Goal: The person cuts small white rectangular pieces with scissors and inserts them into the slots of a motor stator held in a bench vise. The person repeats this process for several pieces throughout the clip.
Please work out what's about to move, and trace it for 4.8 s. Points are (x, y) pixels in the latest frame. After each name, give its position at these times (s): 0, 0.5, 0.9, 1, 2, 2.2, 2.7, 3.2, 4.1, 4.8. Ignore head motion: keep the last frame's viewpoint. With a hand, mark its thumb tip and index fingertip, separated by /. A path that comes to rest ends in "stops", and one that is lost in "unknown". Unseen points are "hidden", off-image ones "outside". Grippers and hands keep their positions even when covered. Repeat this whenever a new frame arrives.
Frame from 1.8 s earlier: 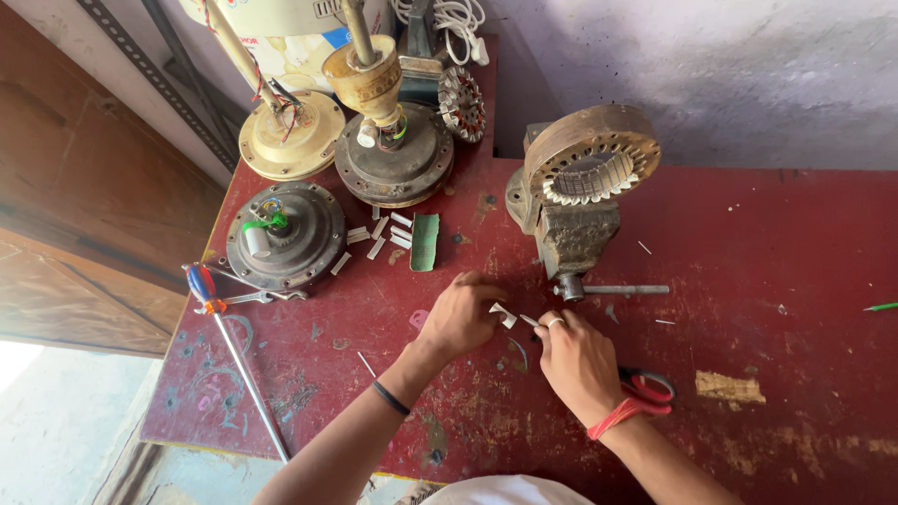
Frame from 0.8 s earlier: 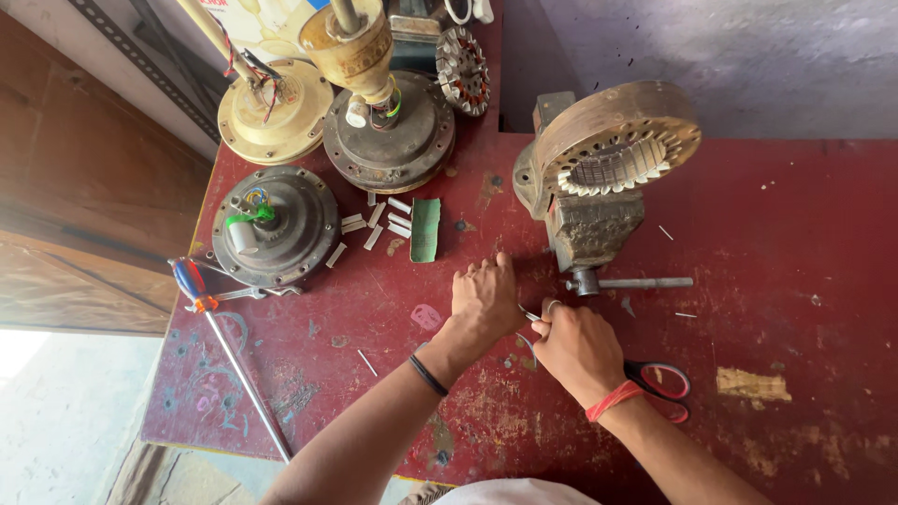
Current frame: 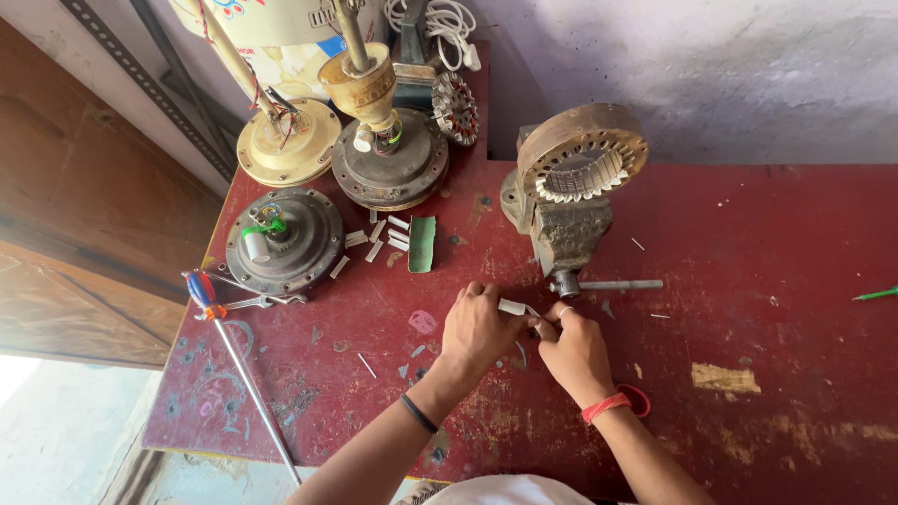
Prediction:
scissors with red and black handles: (589, 359) (593, 361) (597, 348) (592, 338) (577, 348) (576, 348) (577, 349) (579, 352) (577, 357) (579, 346)
left hand: (529, 323)/(498, 297) (498, 316)/(496, 298) (497, 306)/(498, 296) (498, 305)/(491, 295) (510, 306)/(488, 293) (508, 312)/(497, 275) (508, 312)/(498, 282) (511, 313)/(494, 282) (511, 314)/(492, 285) (504, 320)/(493, 286)
right hand: (540, 321)/(546, 328) (539, 319)/(548, 331) (541, 325)/(535, 320) (536, 327)/(531, 321) (528, 339)/(523, 322) (529, 338)/(521, 319) (528, 342)/(518, 320) (531, 343)/(520, 326) (526, 357)/(512, 333) (531, 324)/(530, 323)

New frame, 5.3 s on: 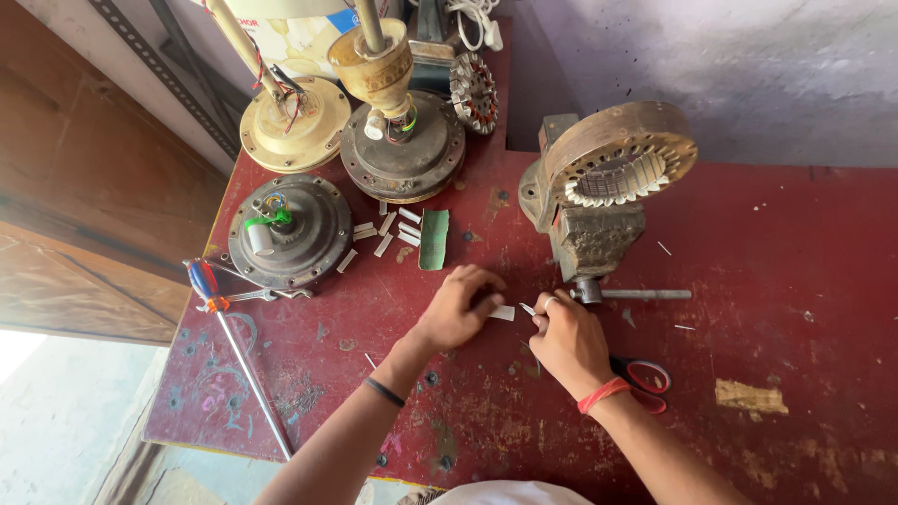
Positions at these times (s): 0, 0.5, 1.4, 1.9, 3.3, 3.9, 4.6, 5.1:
scissors with red and black handles: (599, 353) (574, 368) (671, 403) stops
small white insulation paper piece: (502, 313) (508, 307) (492, 304) (493, 304) (497, 305) (504, 303) (550, 293) (550, 295)
left hand: (502, 309)/(502, 289) (490, 314)/(493, 305) (487, 308)/(484, 294) (485, 314)/(477, 288) (488, 309)/(491, 294) (483, 292)/(493, 273) (540, 310)/(547, 278) (543, 297)/(542, 282)
right hand: (542, 323)/(541, 318) (521, 327)/(520, 315) (608, 354)/(609, 345) (498, 336)/(506, 310) (498, 317)/(510, 297) (515, 307)/(514, 293) (564, 310)/(566, 303) (560, 312)/(565, 296)

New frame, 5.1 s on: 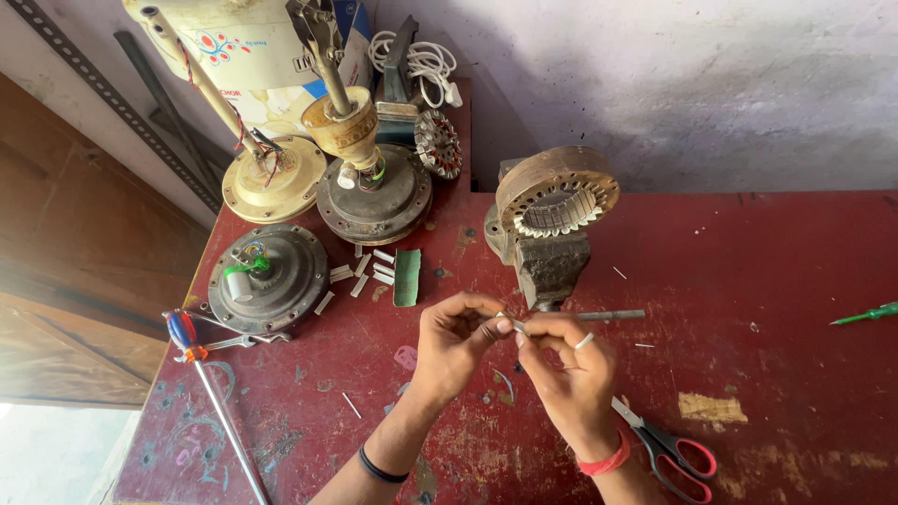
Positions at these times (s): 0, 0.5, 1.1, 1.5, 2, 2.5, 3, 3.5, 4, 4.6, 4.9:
small white insulation paper piece: (512, 323) (554, 275) (602, 212) (596, 211) (597, 210) (598, 209) (593, 210) (595, 208) (591, 207) (605, 214) (602, 213)
left hand: (507, 325)/(505, 311) (489, 291)/(478, 270) (462, 290)/(456, 290) (461, 290)/(454, 288) (462, 291)/(454, 290) (462, 291)/(455, 291) stops
right hand: (521, 338)/(524, 322) (559, 286)/(558, 279) (604, 218)/(606, 209) (602, 218)/(605, 208) (604, 212)/(607, 206) (607, 212)/(602, 205) (601, 209)/(599, 208) (598, 209)/(596, 205) (589, 215)/(599, 203) (617, 222)/(626, 197) (616, 219)/(613, 213)

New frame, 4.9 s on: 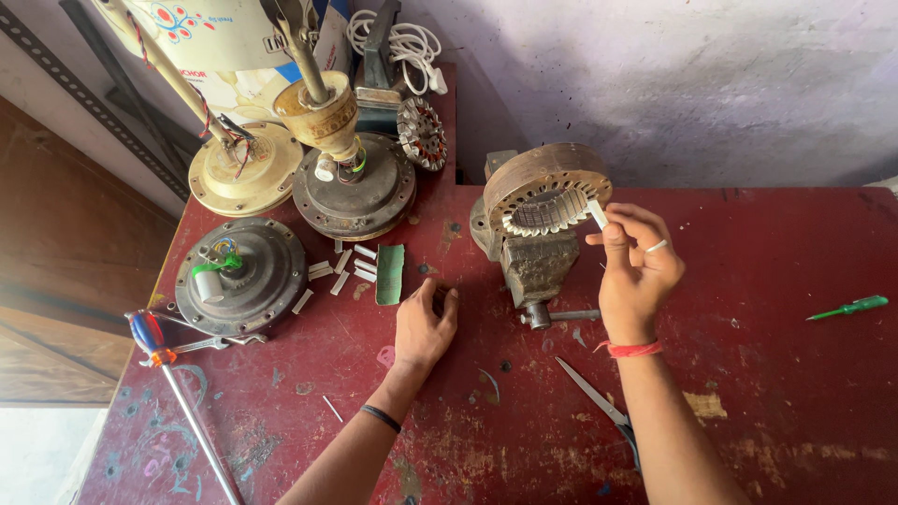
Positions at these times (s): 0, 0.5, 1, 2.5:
right hand: (611, 220)/(607, 213) (604, 222)/(603, 231) (602, 212)/(601, 219) (609, 217)/(599, 227)

